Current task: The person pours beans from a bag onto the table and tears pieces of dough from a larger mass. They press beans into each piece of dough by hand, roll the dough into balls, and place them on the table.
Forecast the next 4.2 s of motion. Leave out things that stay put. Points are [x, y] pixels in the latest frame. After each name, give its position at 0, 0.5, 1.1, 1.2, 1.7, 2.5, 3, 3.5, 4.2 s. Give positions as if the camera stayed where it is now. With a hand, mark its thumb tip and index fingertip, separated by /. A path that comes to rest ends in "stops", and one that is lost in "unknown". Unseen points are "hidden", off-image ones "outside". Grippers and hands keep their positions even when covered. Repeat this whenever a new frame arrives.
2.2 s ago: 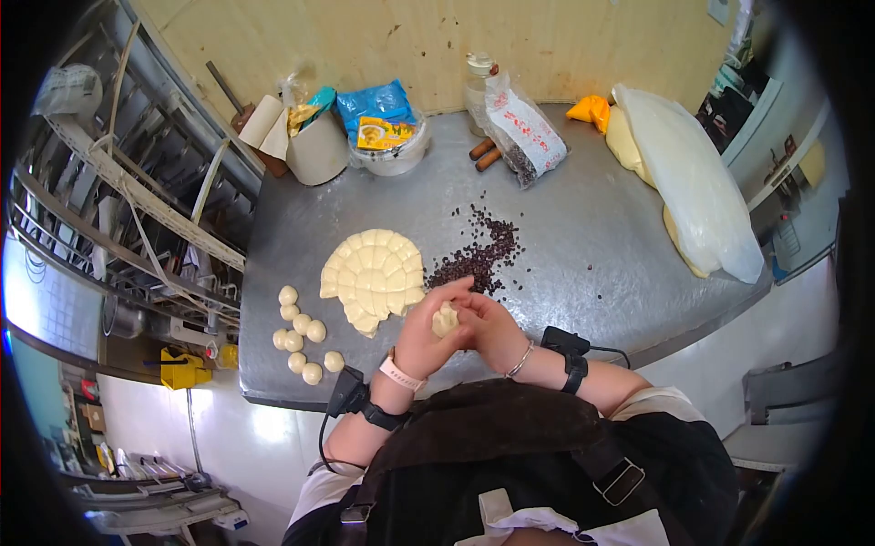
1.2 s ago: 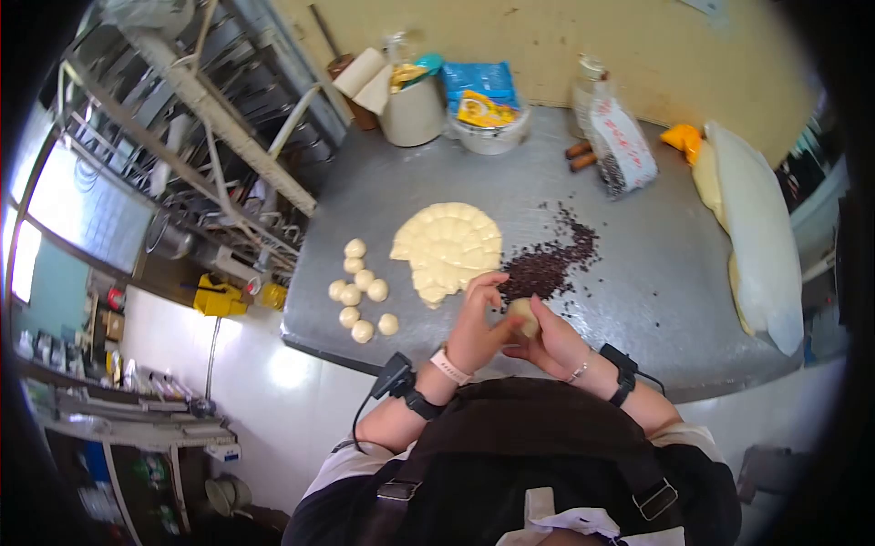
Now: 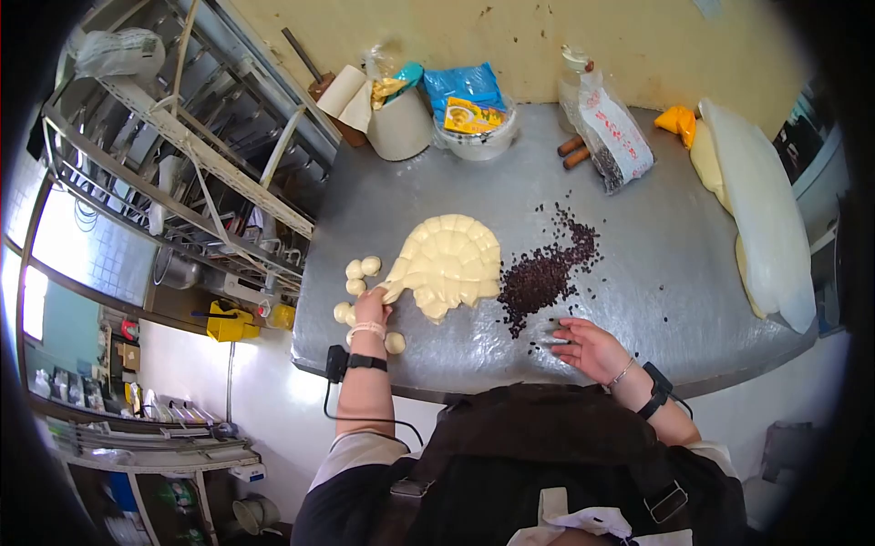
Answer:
small dough ball: [390, 291] [486, 337] [525, 325] [536, 308] [578, 280] [550, 307] [536, 314] [536, 329] [520, 343]
left hand: [382, 287]/[383, 290] [480, 347]/[463, 304] [505, 322]/[513, 318] [492, 318]/[504, 314] [503, 330]/[509, 322] [536, 310]/[549, 286] [528, 313]/[523, 270] [539, 331]/[547, 301] [517, 332]/[535, 320]
right hand: [575, 329]/[564, 322] [511, 328]/[496, 331] [536, 328]/[527, 319] [556, 305]/[549, 299] [584, 292]/[575, 280] [552, 306]/[541, 297] [541, 310]/[523, 299] [539, 310]/[507, 320] [526, 320]/[512, 306]

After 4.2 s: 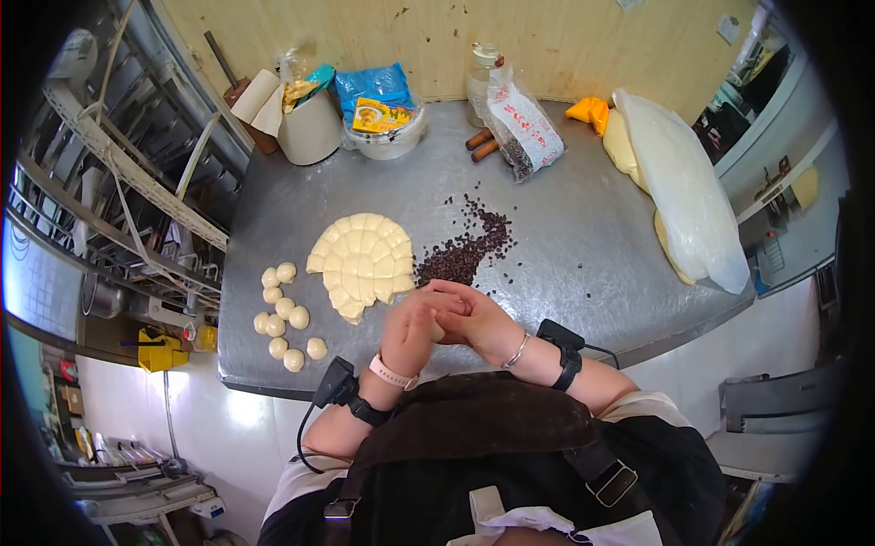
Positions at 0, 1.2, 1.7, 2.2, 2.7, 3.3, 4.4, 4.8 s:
small dough ball: [437, 328] [351, 290] [298, 283] stops
small dough ball: hidden hidden [347, 307] [400, 375] [490, 253] [468, 294] [454, 286] [452, 295]
left hand: [431, 314]/[449, 303] [363, 304]/[351, 285] [360, 305]/[346, 319] [401, 379]/[401, 374] [411, 359]/[392, 331] [463, 291]/[468, 281] [442, 283]/[437, 256] [452, 301]/[452, 268]
right hand: [440, 303]/[425, 292] [476, 313]/[470, 290] [505, 313]/[494, 299] [457, 339]/[445, 338] [488, 261]/[486, 256] [474, 275]/[459, 279] [459, 282]/[445, 270] [450, 293]/[438, 274]

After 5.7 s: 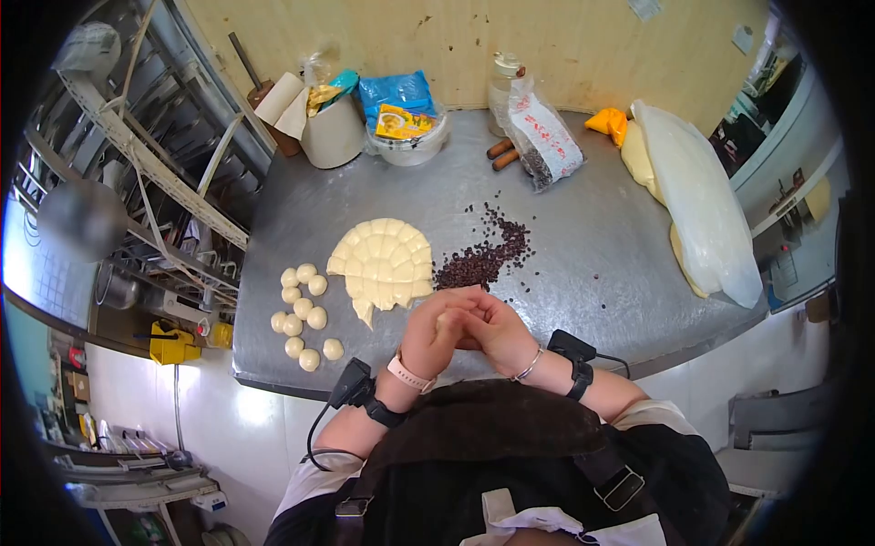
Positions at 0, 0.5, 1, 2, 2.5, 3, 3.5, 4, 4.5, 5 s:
small dough ball: [444, 322] [456, 329] [467, 334] [332, 307] stops
small dough ball: hidden hidden hidden [380, 331] [468, 333] [499, 290] [484, 292] [481, 304] [469, 306] [473, 315]
left hand: [455, 308]/[475, 300] [467, 314]/[475, 288] [466, 327]/[451, 294] [384, 341]/[382, 340] [439, 343]/[428, 318] [442, 322]/[441, 310] [477, 296]/[487, 276] [474, 305]/[484, 275] [472, 312]/[467, 263] [483, 328]/[476, 283]
right hand: [462, 309]/[448, 303] [468, 301]/[447, 293] [465, 307]/[446, 309] [500, 319]/[490, 308] [473, 323]/[471, 327] [502, 296]/[496, 287] [487, 298]/[479, 288] [488, 290]/[475, 300] [483, 298]/[468, 293] [483, 302]/[468, 300]

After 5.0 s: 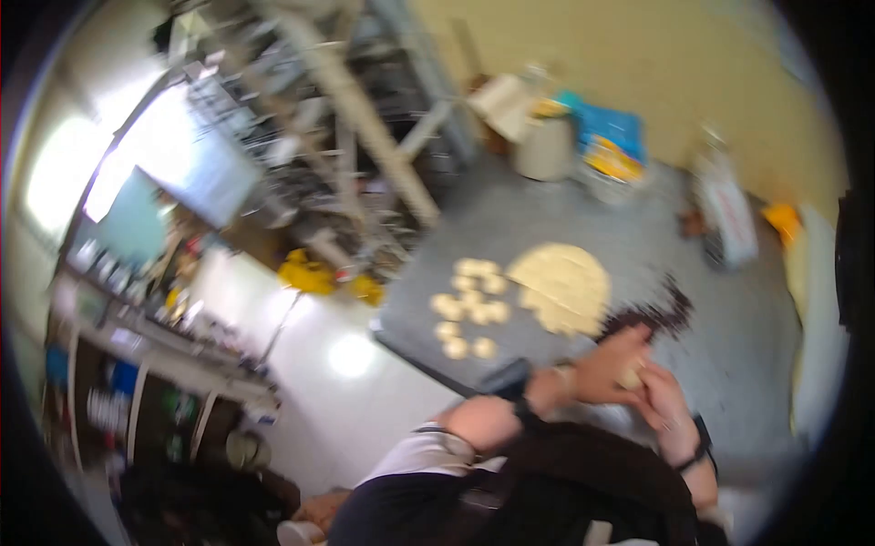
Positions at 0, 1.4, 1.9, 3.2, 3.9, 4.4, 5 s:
small dough ball: [630, 375] [623, 374] hidden hidden [519, 364] stops
small dough ball: hidden hidden hidden [531, 296] [510, 341] [614, 374] [706, 331]
left hand: [633, 390]/[645, 347] [626, 370]/[643, 365] [631, 392]/[646, 363] [543, 297]/[530, 291] [523, 348]/[514, 344] [613, 385]/[615, 369] [587, 354]/[593, 369]
right hand: [643, 367]/[631, 360] [631, 372]/[615, 369] [630, 365]/[608, 354] [647, 386]/[642, 368] [646, 389]/[635, 384] [620, 386]/[618, 371] [699, 341]/[706, 327]

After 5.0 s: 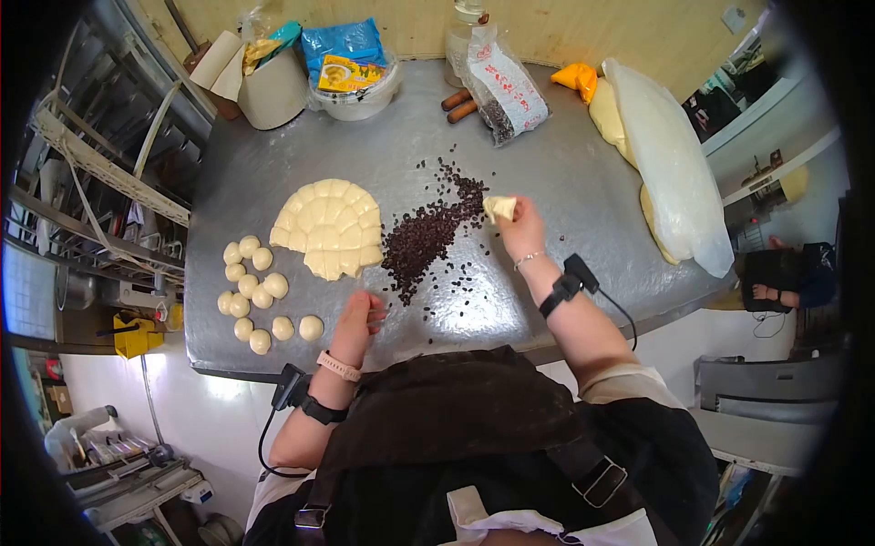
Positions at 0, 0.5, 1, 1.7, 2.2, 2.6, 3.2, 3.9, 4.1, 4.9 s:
small dough ball: [500, 207] [485, 217] [440, 265] [422, 281] [414, 294] [402, 299] [401, 299] [415, 315] [406, 322] [215, 330]
left hand: [361, 290]/[380, 301] [398, 286]/[404, 289] [426, 264]/[437, 238] [415, 279]/[402, 233] [412, 302]/[417, 262] [388, 306]/[393, 269] [386, 288]/[401, 269] [406, 313]/[381, 274] [381, 338]/[373, 306] [328, 250]/[313, 250]
right hand: [496, 219]/[498, 203] [491, 219]/[482, 208] [447, 258]/[434, 252] [426, 274]/[407, 258] [421, 272]/[385, 273] [410, 289]/[380, 260] [412, 273]/[368, 274] [398, 310]/[383, 298] [421, 286]/[406, 260] [465, 278]/[448, 264]

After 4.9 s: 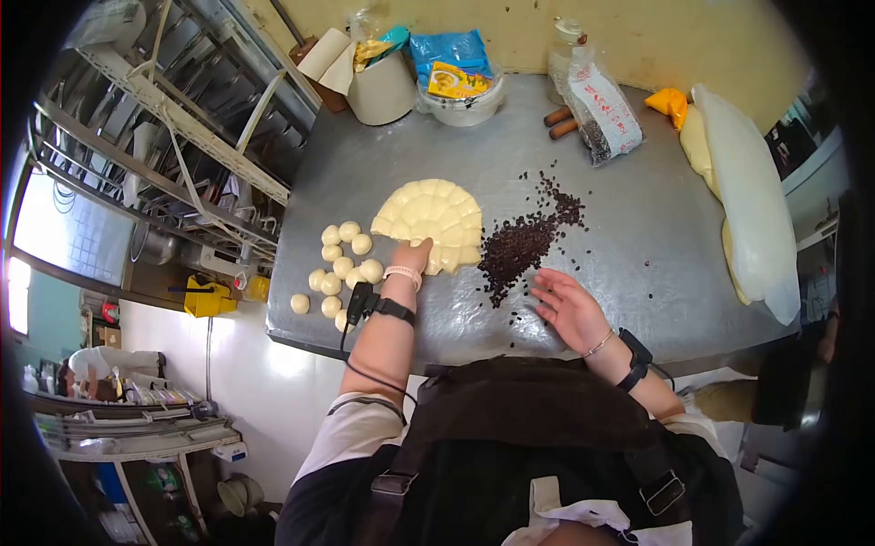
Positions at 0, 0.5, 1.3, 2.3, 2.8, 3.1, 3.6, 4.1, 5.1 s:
small dough piece: [414, 247] [377, 304] [569, 293] [451, 303] [423, 308] [431, 289] [446, 293] [448, 291] [451, 309]
small dough piece: hidden [407, 289] [435, 293] stops
left hand: [427, 245]/[412, 244] [390, 298]/[384, 301] [431, 294]/[413, 268] [451, 296]/[455, 296] [422, 299]/[426, 301] [431, 280]/[434, 282] [446, 283]/[450, 284] [454, 281]/[458, 280] [452, 298]/[455, 297]
right hand: [558, 286]/[543, 271] [538, 299]/[530, 291] [569, 284]/[566, 275] [566, 321]/[606, 280] [555, 171]/[572, 152] [523, 194]/[517, 175] [618, 246]/[636, 231] [554, 217]/[561, 200] [661, 300]/[661, 296]

